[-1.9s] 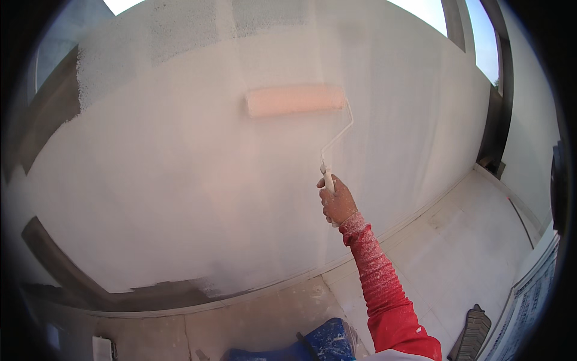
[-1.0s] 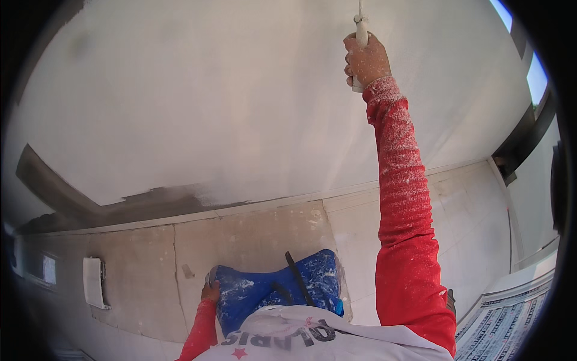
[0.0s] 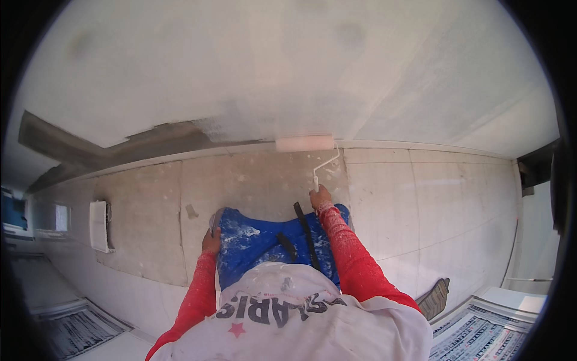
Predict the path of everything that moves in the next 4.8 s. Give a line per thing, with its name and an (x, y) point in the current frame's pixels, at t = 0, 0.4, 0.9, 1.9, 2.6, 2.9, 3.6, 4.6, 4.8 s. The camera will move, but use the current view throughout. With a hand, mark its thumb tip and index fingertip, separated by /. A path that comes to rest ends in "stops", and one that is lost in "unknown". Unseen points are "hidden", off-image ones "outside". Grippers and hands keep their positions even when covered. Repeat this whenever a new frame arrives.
paint roller with pink sleeve and white handle: (306, 143) (306, 133) outside outside (266, 134) (261, 145) outside outside outside
right hand: (311, 190)/(318, 187) (312, 189)/(317, 185) (326, 103)/(331, 96) outside (270, 193)/(276, 187) (266, 192)/(273, 191) (217, 90)/(221, 102) outside (193, 64)/(213, 71)

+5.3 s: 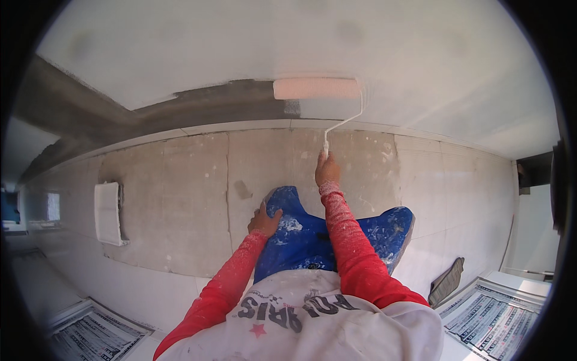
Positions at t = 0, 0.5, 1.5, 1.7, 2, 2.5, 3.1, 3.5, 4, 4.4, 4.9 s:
paint roller with pink sleeve and white handle: (317, 88) (303, 124) (335, 51) outside hidden hidden hidden (327, 25) (306, 115) (307, 130) (320, 113)
right hand: (320, 151)/(325, 154) (313, 166)/(314, 174) (337, 132)/(336, 137) (364, 69)/(361, 80) unknown

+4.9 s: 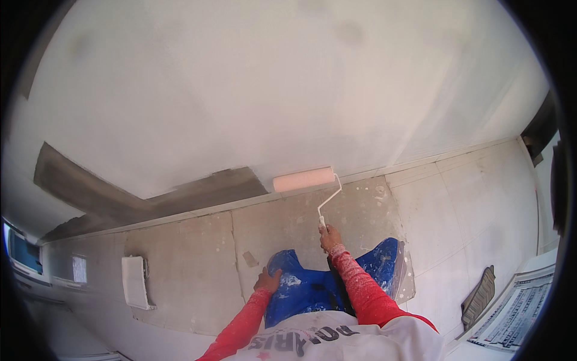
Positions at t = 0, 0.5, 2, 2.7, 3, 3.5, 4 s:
paint roller with pink sleeve and white handle: (304, 180) (303, 49) (334, 115) (327, 187) (324, 183) (337, 81) hidden
left hand: (282, 269)/(265, 266) (285, 266)/(277, 260) (262, 288)/(262, 293) (244, 306)/(243, 311) (248, 305)/(248, 310) (261, 301)/(259, 300) (268, 286)/(261, 285)
right hand: (320, 224)/(323, 228) (325, 146)/(327, 154) (347, 183)/(352, 181) (337, 222)/(341, 225) (338, 223)/(340, 228) (354, 168)/(354, 171) outside

